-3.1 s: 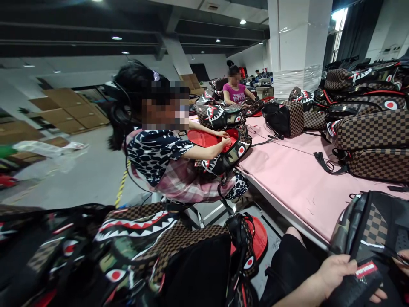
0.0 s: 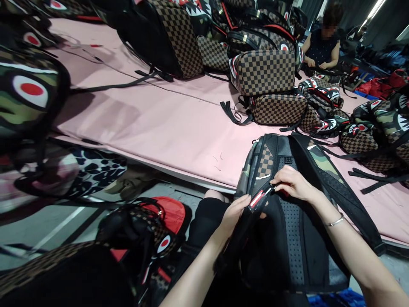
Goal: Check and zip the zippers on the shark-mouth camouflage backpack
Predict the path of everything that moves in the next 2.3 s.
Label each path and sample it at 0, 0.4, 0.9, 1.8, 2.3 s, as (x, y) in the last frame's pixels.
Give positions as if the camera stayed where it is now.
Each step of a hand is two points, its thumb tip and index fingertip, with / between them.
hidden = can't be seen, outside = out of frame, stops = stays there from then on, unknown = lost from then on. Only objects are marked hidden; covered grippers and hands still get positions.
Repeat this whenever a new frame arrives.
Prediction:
thread snips with red ribbon: (273, 187) (270, 189) (262, 195) (267, 207) (277, 214)
right hand: (274, 191)/(271, 187) (269, 193)/(269, 191) (263, 199)/(265, 198) (272, 210)/(271, 204) (283, 220)/(282, 213)

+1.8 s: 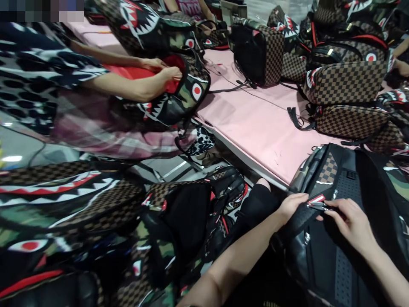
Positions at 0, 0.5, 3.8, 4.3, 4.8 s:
shark-mouth camouflage checkered backpack: (345, 226) (354, 228) (352, 219) (326, 184) (335, 205)
thread snips with red ribbon: (323, 206) (335, 216) hidden (340, 167) (332, 154)
left hand: (310, 195)/(317, 204) (312, 187)/(330, 199) (324, 142)/(319, 138) (318, 146)/(320, 147) (324, 139)/(321, 141)
right hand: (328, 211)/(327, 206) (341, 224)/(339, 218) unknown

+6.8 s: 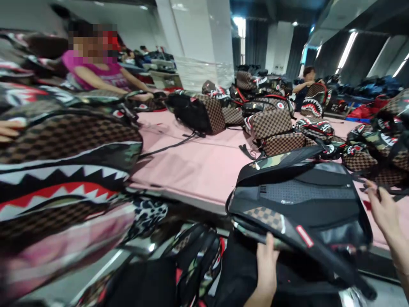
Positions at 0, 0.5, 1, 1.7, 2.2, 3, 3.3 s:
shark-mouth camouflage checkered backpack: (299, 205) (294, 199) (292, 197) (292, 198) (294, 199) stops
thread snips with red ribbon: (369, 186) (275, 227) (256, 221) (251, 221) (249, 221) (244, 210) (244, 209)
left hand: (269, 236)/(272, 232) (240, 233)/(237, 228) (238, 221)/(241, 222) (239, 223)/(242, 222) (238, 221)/(240, 224) (233, 209)/(234, 212) (231, 208)/(231, 212)
right hand: (370, 192)/(364, 190) (278, 232)/(278, 227) (255, 222)/(256, 220) (252, 223)/(253, 220) (249, 223)/(251, 221) (246, 213)/(247, 211) (246, 213)/(247, 212)

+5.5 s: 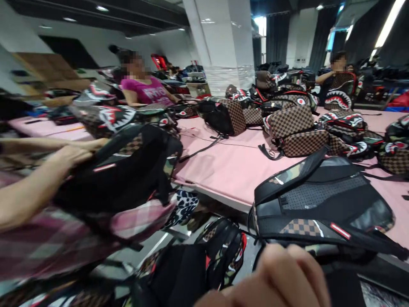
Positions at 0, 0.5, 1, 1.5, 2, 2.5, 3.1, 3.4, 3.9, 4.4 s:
shark-mouth camouflage checkered backpack: (320, 207) (303, 207) (302, 206) (300, 214) (306, 209) (306, 208) (305, 205) (306, 205) (308, 210) (311, 212)
thread snips with red ribbon: hidden outside outside (390, 278) (310, 191) (307, 189) (309, 194) (313, 194) (311, 183) (309, 182)

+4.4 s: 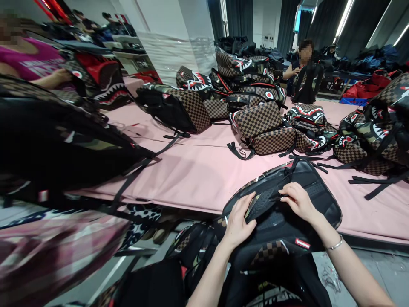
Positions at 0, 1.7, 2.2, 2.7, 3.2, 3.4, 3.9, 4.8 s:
shark-mouth camouflage checkered backpack: (282, 211) (272, 208) (257, 190) (257, 194) stops
thread snips with red ribbon: (279, 195) (332, 208) (300, 233) (299, 243) (296, 250) (290, 255) (283, 258) (282, 259)
right hand: (282, 198)/(279, 195) (328, 194)/(327, 195) (302, 229)/(301, 232) (297, 237)/(297, 248) (296, 255)/(297, 250) (289, 261)/(291, 256) (283, 262)/(285, 261) (281, 263)/(284, 263)

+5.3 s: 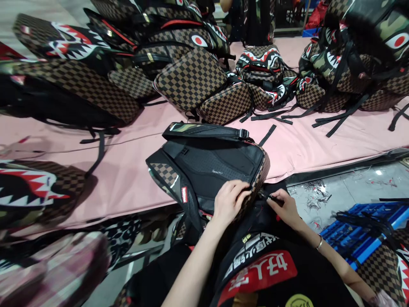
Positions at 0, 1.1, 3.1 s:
shark-mouth camouflage checkered backpack: (209, 171) (202, 175) (202, 196)
thread snips with red ribbon: (272, 199) (267, 158) hidden
left hand: (248, 194)/(251, 191) (247, 157)/(245, 151) (246, 223)/(252, 212)
right hand: (269, 201)/(270, 200) (264, 157)/(265, 153) (248, 190)/(245, 181)

